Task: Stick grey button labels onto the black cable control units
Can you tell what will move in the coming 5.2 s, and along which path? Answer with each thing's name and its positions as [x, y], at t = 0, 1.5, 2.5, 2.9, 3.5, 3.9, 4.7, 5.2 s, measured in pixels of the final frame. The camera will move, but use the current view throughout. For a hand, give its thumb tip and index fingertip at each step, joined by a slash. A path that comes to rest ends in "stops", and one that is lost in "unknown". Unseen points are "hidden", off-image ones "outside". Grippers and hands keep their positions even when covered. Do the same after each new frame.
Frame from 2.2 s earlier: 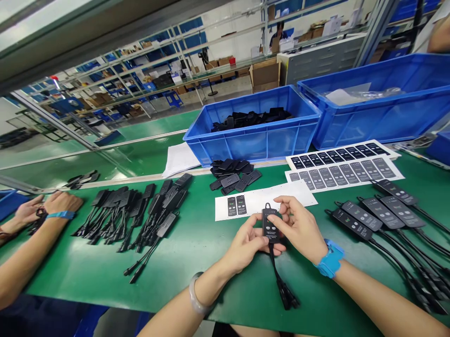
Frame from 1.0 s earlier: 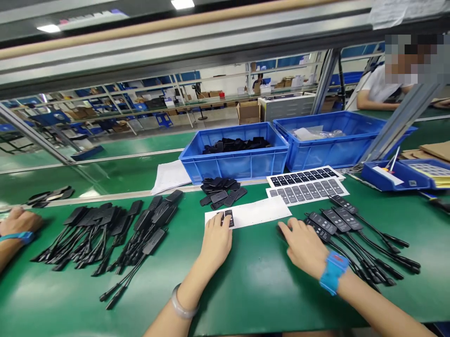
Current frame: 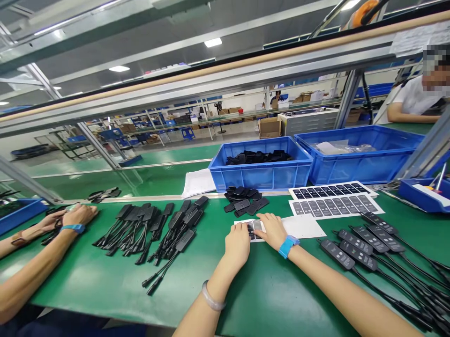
black cable control unit: [185, 241] [261, 235] [280, 244] [280, 245] [274, 240] [273, 239] [350, 240] [359, 255]
grey button label: [258, 228] [283, 230] [281, 244] [281, 245] [274, 240] [273, 238] hidden hidden
white label backing strip: [281, 228] [260, 224] stops
left hand: [244, 234]/[245, 228] [270, 251]/[265, 233] [286, 260]/[280, 242] [286, 260]/[279, 240] [273, 246]/[273, 235] [278, 242]/[273, 240] [287, 266]/[275, 236] [288, 264]/[278, 233]
right hand: [255, 229]/[256, 216] [290, 227]/[289, 228] [280, 236]/[278, 235] [280, 237]/[280, 237] [271, 249]/[270, 226] [278, 245]/[270, 229] [354, 238]/[342, 223] [234, 235]/[238, 220]

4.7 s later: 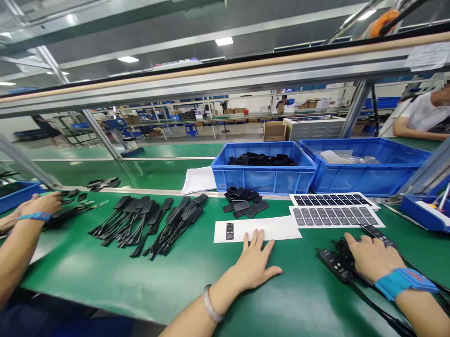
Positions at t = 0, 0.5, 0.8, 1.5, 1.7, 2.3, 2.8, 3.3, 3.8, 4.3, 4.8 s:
black cable control unit: [349, 251] [357, 267] stops
black cable control unit: hidden hidden hidden hidden [192, 215] [192, 215] [217, 208] [263, 239] [276, 248] stops
grey button label: [230, 230] [230, 230] [232, 234] [232, 233] [232, 234] [268, 218] [284, 232] [285, 235] [279, 244] stops
left hand: [284, 271]/[274, 240] [285, 269]/[277, 237] [286, 270]/[277, 239] [283, 270]/[274, 240] [283, 267]/[275, 239] [224, 223]/[222, 208] [222, 213]/[214, 210] [274, 248]/[265, 241] [283, 265]/[276, 246] [277, 268]/[276, 246] [283, 263]/[277, 246]
right hand: [353, 249]/[341, 233] [232, 235]/[237, 220] [234, 235]/[236, 222] [231, 236]/[235, 223] [232, 236]/[235, 225] [276, 216]/[276, 215] [289, 227]/[287, 230] [288, 228]/[286, 230] [279, 236]/[280, 237] stops

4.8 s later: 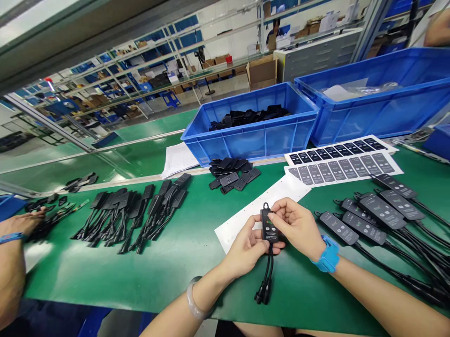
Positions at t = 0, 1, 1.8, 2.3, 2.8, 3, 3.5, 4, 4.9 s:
black cable control unit: [339, 228] [339, 228] [339, 228] [339, 228] [339, 228] [339, 228] [339, 228] [339, 228] [356, 219]
black cable control unit: [270, 225] [261, 222] [349, 209] hidden hidden hidden hidden hidden hidden
grey button label: [270, 226] [261, 220] hidden hidden hidden hidden hidden hidden hidden
white label backing strip: [260, 208] [260, 208] [260, 209] [260, 206] [366, 82] [342, 92] stops
sheet of grey button labels: [344, 170] [344, 170] [344, 170] [344, 170] [344, 170] [344, 170] [337, 171] [288, 228] hidden
bunch of labelled black control units: [382, 212] [382, 212] [382, 212] [382, 212] [382, 212] [382, 212] [382, 212] [382, 212] [405, 207]
left hand: [275, 242]/[270, 220] [265, 222]/[261, 218] [256, 227]/[256, 206] [252, 231]/[257, 207] [247, 214]/[251, 196] [248, 216]/[254, 200] [246, 216]/[250, 199] [229, 251]/[229, 257] unknown
right hand: [269, 215]/[272, 213] [265, 224]/[256, 202] [316, 217]/[304, 188] [298, 192]/[303, 190] [449, 73]/[449, 67] [398, 86]/[392, 87] [293, 172]/[291, 164] [243, 253]/[249, 252] [345, 221]/[347, 195]

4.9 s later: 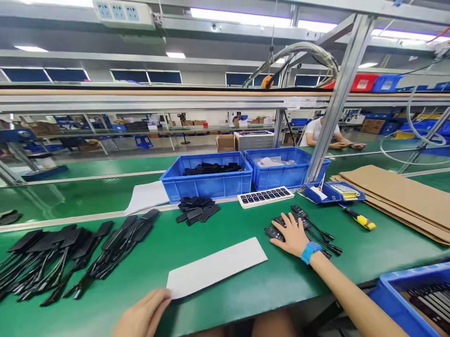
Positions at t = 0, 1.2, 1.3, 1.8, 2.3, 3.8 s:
black cable control unit: [275, 235] [290, 225] stops
bunch of labelled black control units: [295, 225] [306, 216] stops
right hand: [272, 239]/[273, 222] [219, 288]/[217, 296] [217, 286]/[216, 295] [218, 286]/[217, 292] [228, 281]/[229, 286] [256, 271]/[258, 278]

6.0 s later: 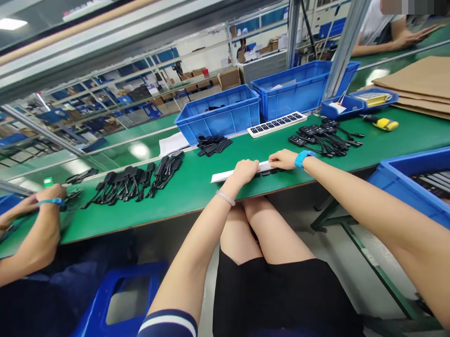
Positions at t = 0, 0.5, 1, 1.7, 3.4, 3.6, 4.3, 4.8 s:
black cable control unit: hidden hidden hidden hidden [218, 143] [231, 145] [237, 143] [238, 143]
grey button label: hidden hidden hidden hidden hidden [245, 144] [241, 153] [243, 154]
sheet of grey button labels: [259, 169] [260, 171] [253, 170] [250, 166] [222, 147] stops
left hand: [259, 168]/[255, 167] [249, 175]/[244, 175] [234, 180]/[230, 180] [218, 177]/[219, 173] [225, 145]/[224, 145] [239, 152]/[238, 152] [243, 158]/[243, 152] [242, 153]/[236, 157]

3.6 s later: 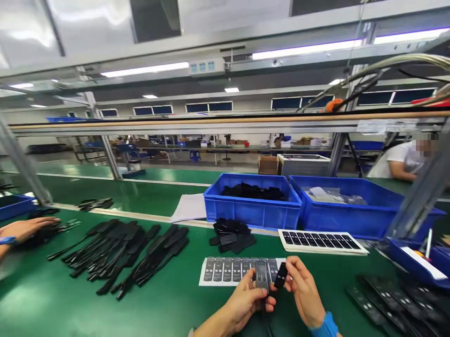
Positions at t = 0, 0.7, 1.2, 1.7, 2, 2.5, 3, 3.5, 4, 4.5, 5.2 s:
black cable control unit: [262, 277] [274, 288] [276, 288] [273, 288] [266, 282] [264, 276] [366, 286] [350, 274] stops
black cable control unit: hidden hidden hidden hidden hidden hidden hidden hidden [180, 240] [246, 267] [272, 297]
grey button label: [281, 275] [274, 292] [275, 294] [272, 295] [265, 287] [262, 278] hidden hidden hidden hidden hidden
grey button label: hidden [274, 265] [274, 265] [274, 265] [274, 265] [274, 265] [274, 265] [279, 270] [281, 267] [278, 278] [272, 297]
sheet of grey button labels: [243, 271] [243, 271] [243, 271] [243, 271] [243, 271] [243, 271] [243, 271] [250, 269] [254, 270] stops
left hand: [271, 291]/[264, 273] [277, 316]/[274, 282] [278, 308]/[260, 278] [276, 306]/[270, 281] [264, 283]/[266, 276] [263, 280]/[263, 274] [261, 308]/[264, 283] [265, 306]/[265, 283] [186, 249]/[174, 244] [255, 272]/[249, 271] [277, 322]/[271, 294]
right hand: [287, 262]/[286, 266] [271, 276]/[272, 277] [272, 277]/[272, 278] [271, 279]/[276, 266] [261, 302]/[263, 264] [265, 289]/[264, 261] [351, 288]/[340, 272] [287, 261]/[287, 264] [293, 266]/[292, 266] [286, 269]/[286, 272] [274, 281]/[274, 283]

